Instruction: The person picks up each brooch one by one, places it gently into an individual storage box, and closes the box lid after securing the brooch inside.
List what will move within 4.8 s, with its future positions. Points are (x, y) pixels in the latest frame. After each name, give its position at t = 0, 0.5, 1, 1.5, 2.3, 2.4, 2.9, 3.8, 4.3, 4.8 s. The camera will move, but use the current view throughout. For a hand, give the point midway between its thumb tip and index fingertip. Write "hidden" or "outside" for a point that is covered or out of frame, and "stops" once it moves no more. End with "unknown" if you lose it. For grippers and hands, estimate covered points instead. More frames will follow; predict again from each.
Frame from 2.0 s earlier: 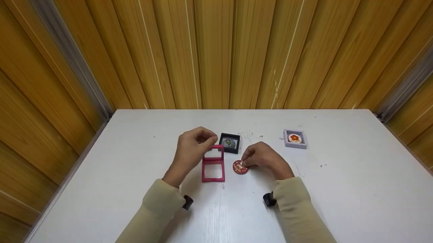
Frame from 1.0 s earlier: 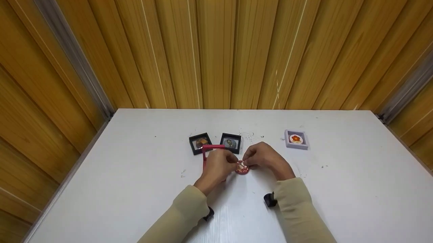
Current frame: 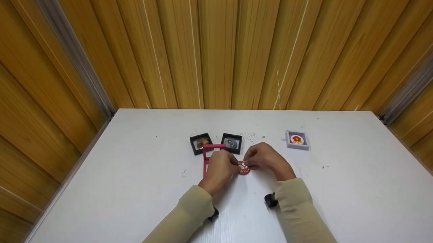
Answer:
left hand: (244, 170) (244, 170) (243, 170) (243, 170) (243, 170) (243, 170) (244, 170) (234, 143) (217, 140) (213, 147)

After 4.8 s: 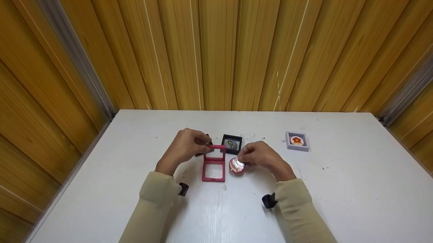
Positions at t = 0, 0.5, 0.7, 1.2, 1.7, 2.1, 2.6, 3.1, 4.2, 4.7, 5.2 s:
pink hinged display box: (214, 164) (214, 164) (214, 164) (218, 165) (224, 165) stops
round red patterned brooch: (236, 165) (236, 166) (235, 166) (235, 165) (234, 166) (232, 168) (230, 169) (229, 170) stops
left hand: (214, 148) (214, 148) (214, 149) (216, 149) (222, 151) stops
right hand: (243, 161) (241, 162) (241, 162) (241, 162) (240, 162) (239, 163) (239, 164) (238, 165) (236, 167) (236, 168) (239, 166)

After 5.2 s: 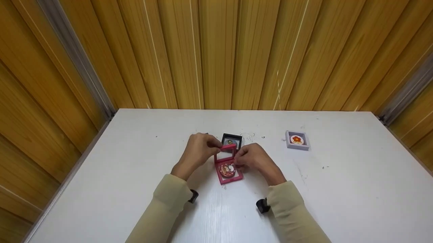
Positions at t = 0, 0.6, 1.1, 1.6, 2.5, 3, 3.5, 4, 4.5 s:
left hand: (224, 150) (225, 150) (224, 150) (224, 150) (226, 159) (227, 163) (228, 168) (228, 171) (229, 172)

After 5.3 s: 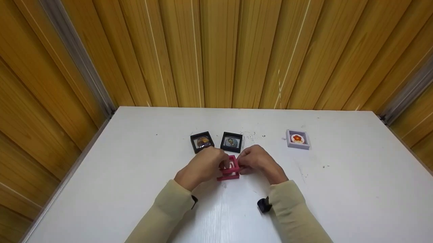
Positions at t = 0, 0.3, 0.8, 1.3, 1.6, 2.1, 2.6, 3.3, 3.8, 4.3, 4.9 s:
left hand: (228, 171) (227, 172) (227, 172) (223, 156) (218, 157) (218, 161) (219, 166) stops

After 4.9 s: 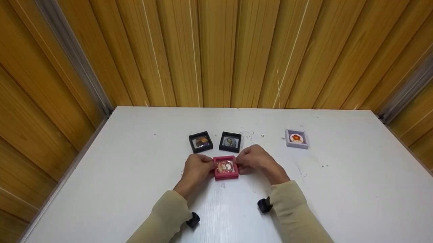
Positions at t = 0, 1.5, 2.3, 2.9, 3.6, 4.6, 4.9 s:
pink hinged display box: (225, 167) (226, 167) (225, 167) (226, 167) (226, 168) (243, 165) (249, 163)
round red patterned brooch: (225, 167) (225, 167) (225, 167) (225, 167) (225, 167) (243, 165) (248, 163)
left hand: (219, 166) (219, 166) (219, 166) (219, 166) (219, 166) (238, 167) (244, 165)
right hand: (238, 165) (239, 165) (239, 165) (239, 165) (239, 166) (255, 164) (261, 162)

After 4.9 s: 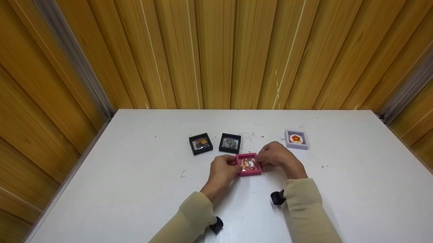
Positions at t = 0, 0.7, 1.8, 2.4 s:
pink hinged display box: (248, 164) (260, 156) (264, 145) (264, 142)
round red patterned brooch: (248, 164) (259, 156) (263, 145) (263, 142)
left hand: (243, 166) (255, 159) (260, 149) (259, 145)
right hand: (260, 163) (272, 154) (276, 144) (277, 141)

